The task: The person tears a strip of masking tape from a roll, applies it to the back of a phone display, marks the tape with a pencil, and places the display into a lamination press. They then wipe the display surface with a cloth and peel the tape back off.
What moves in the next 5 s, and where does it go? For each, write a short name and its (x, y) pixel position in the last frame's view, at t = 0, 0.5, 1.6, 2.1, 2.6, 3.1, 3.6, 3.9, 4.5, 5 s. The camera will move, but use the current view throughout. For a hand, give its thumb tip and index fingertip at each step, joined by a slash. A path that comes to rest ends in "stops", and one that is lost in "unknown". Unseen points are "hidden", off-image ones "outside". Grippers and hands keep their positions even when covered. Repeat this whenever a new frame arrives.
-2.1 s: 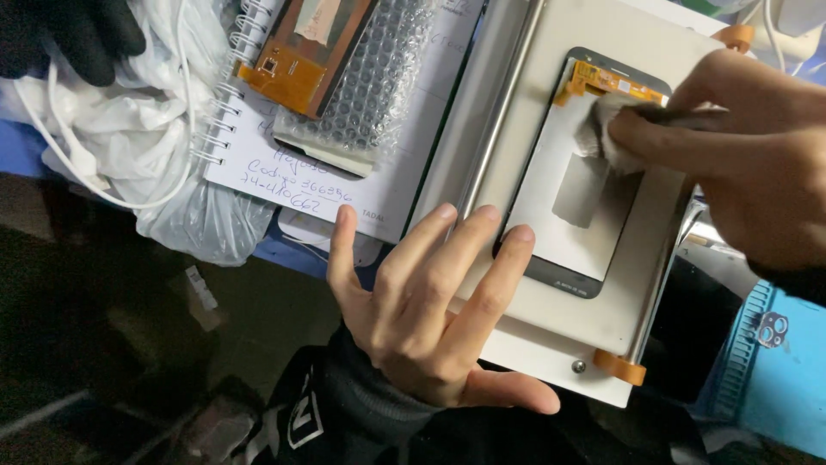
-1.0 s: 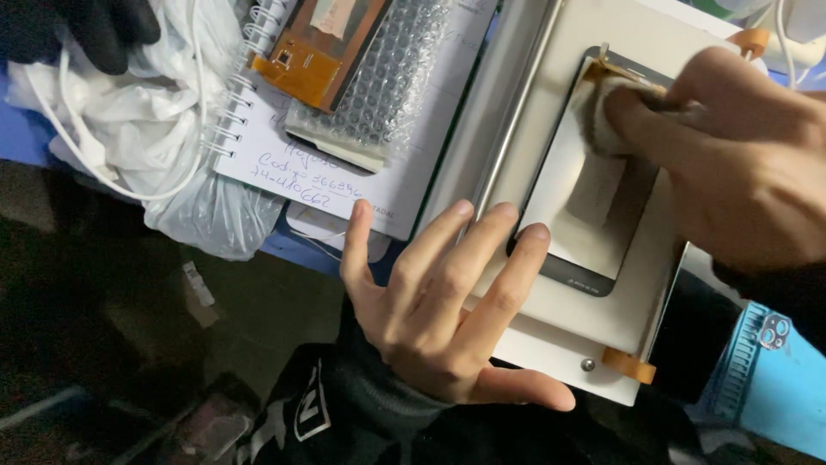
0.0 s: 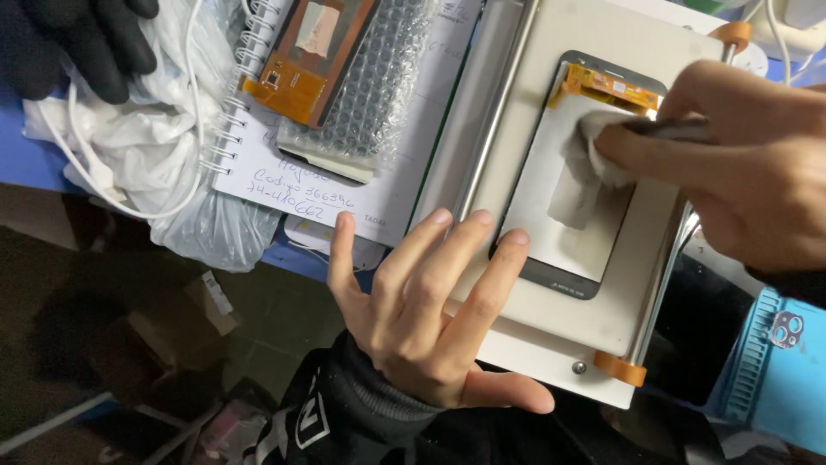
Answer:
grey-white wiping cloth: (609, 142) (600, 145) (609, 134) (636, 146) (638, 156) (639, 166) (576, 123) (568, 145) (577, 156) (533, 206)
left hand: (563, 405)/(516, 244) (557, 406)/(520, 243) (557, 415)/(522, 246) (564, 421)/(521, 247) (559, 417)/(519, 248) (557, 416)/(521, 247) (559, 407)/(519, 244) (561, 371)/(504, 244) (462, 298)/(463, 247) (537, 355)/(479, 250)
right hand: (681, 154)/(601, 132) (684, 159)/(600, 141) (687, 151)/(614, 131) (685, 162)/(639, 146) (681, 177)/(630, 157) (662, 175)/(623, 167) (615, 138)/(574, 101) (602, 142)/(569, 105) (596, 163)/(564, 138) (565, 212)/(553, 187)

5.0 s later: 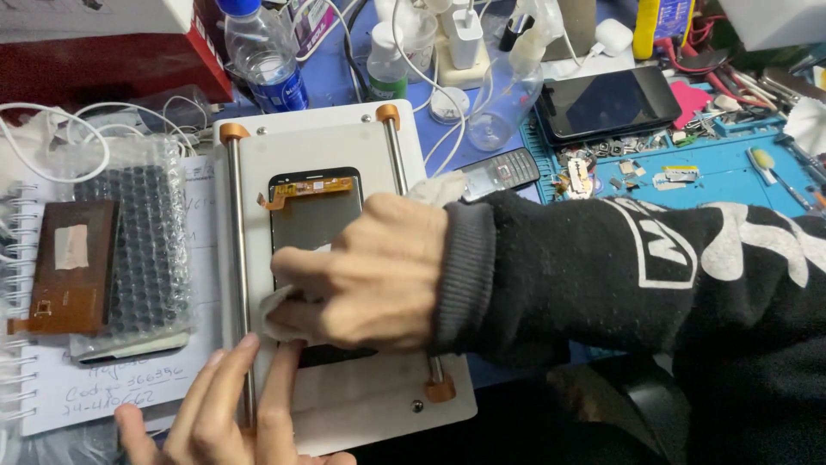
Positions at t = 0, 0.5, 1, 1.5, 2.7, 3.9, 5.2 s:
grey-white wiping cloth: (281, 310) (276, 363) (291, 349) (348, 355) (392, 282) (369, 206) (363, 248)
left hand: (336, 426)/(291, 354) outside/(227, 377) outside/(257, 352) outside/(212, 379) outside/(272, 352) (344, 438)/(290, 348) outside/(290, 348)
right hand: (308, 302)/(294, 287) (327, 350)/(333, 338) (333, 362)/(324, 343) (394, 375)/(347, 356) (445, 265)/(371, 291) (403, 221)/(381, 217) (399, 257)/(371, 244)

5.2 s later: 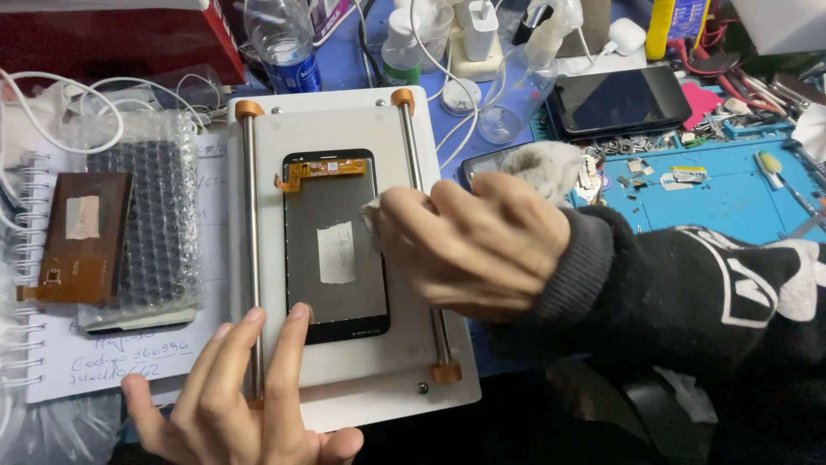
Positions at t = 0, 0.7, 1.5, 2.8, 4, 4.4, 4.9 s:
grey-white wiping cloth: (379, 220) (403, 258) (445, 199) (422, 298) (408, 216) (378, 244) (432, 146)
left hand: (355, 436)/(301, 320) (341, 439)/(304, 311) (335, 446)/(303, 316) (335, 447)/(301, 312) (337, 441)/(303, 317) (325, 454)/(299, 321) (315, 455)/(298, 319)
right hand: (414, 231)/(388, 215) (439, 264)/(388, 239) (470, 227)/(434, 194) (465, 330)/(409, 316) (417, 225)/(409, 203) (399, 230)/(377, 230) (396, 229)/(365, 221)

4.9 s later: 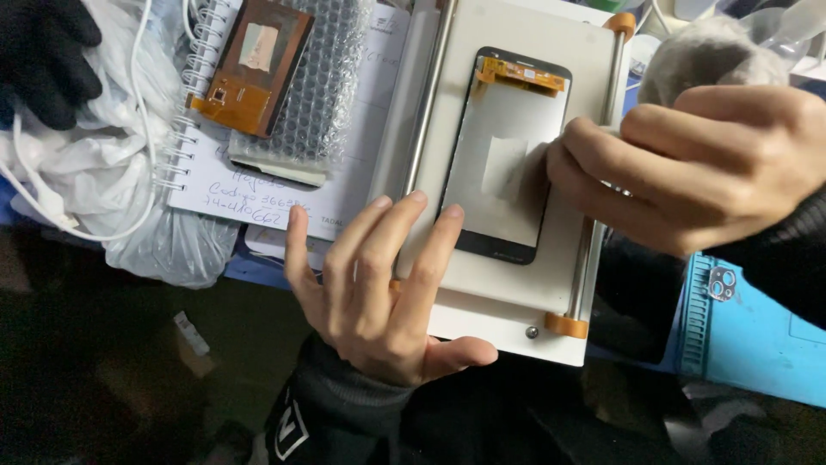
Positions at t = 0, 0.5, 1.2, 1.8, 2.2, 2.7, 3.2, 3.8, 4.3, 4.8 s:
grey-white wiping cloth: (703, 71) (738, 48) (752, 61) (738, 58) (725, 90) (704, 84) (680, 158) (563, 167) (450, 144) (452, 166)
left hand: (489, 351)/(450, 222) (507, 348)/(446, 223) (472, 320)/(429, 233) (500, 341)/(441, 223) (501, 342)/(440, 222) (505, 333)/(442, 215) (506, 341)/(442, 210) (488, 349)/(448, 216) (507, 350)/(441, 240) (504, 338)/(434, 241)
right hand: (591, 160)/(561, 141) (601, 179)/(600, 143) (605, 194)/(606, 154) (609, 195)/(601, 168) (603, 216)/(587, 180) (597, 219)/(579, 185) (584, 274)/(571, 241) (575, 176)/(576, 176) (475, 128)/(451, 127) (486, 147)/(458, 144)

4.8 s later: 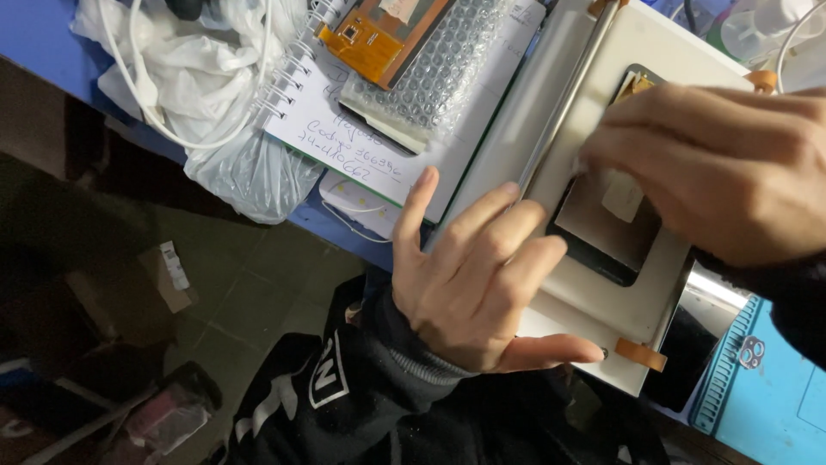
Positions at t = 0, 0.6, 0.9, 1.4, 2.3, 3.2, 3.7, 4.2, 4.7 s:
grey-white wiping cloth: (581, 165) (579, 159) (580, 153) (724, 127) hidden (699, 85) (702, 78) (726, 107) (753, 55)
left hand: (608, 355)/(545, 237) (591, 345)/(535, 224) (589, 347)/(534, 222) (599, 346)/(543, 216) (635, 351)/(569, 210) (639, 355)/(573, 221) (642, 344)/(574, 218) (633, 347)/(571, 218) (627, 351)/(573, 216)
right hand: (626, 155)/(601, 144) (622, 173)/(591, 160) (618, 180)/(584, 168) (607, 198)/(587, 187) unknown

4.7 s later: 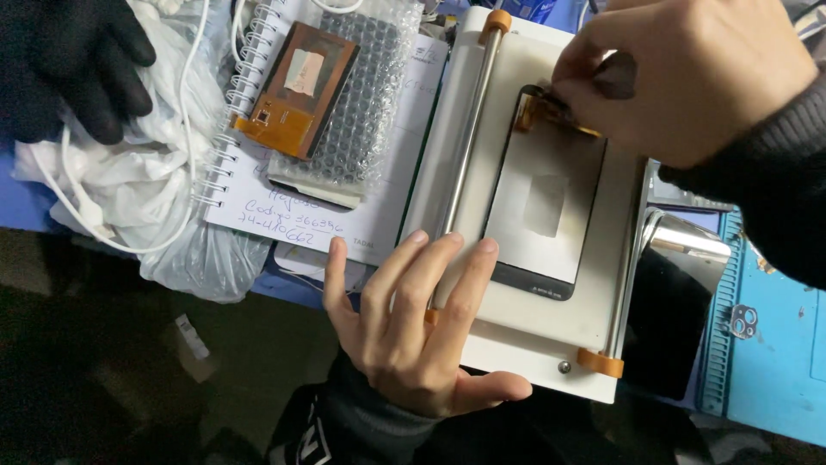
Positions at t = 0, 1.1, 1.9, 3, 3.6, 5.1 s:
grey-white wiping cloth: (612, 78) (596, 87) (592, 77) hidden (585, 109) (556, 271)
left hand: (527, 382)/(485, 252) (531, 387)/(488, 252) (531, 391)/(487, 253) (544, 396)/(477, 260) (547, 389)/(474, 260) (522, 399)/(477, 264)
right hand: (573, 86)/(583, 66) (547, 97)/(545, 81) (554, 92)/(550, 76) (547, 83)/(545, 76) (612, 101)/(609, 90) (599, 238)/(584, 234)

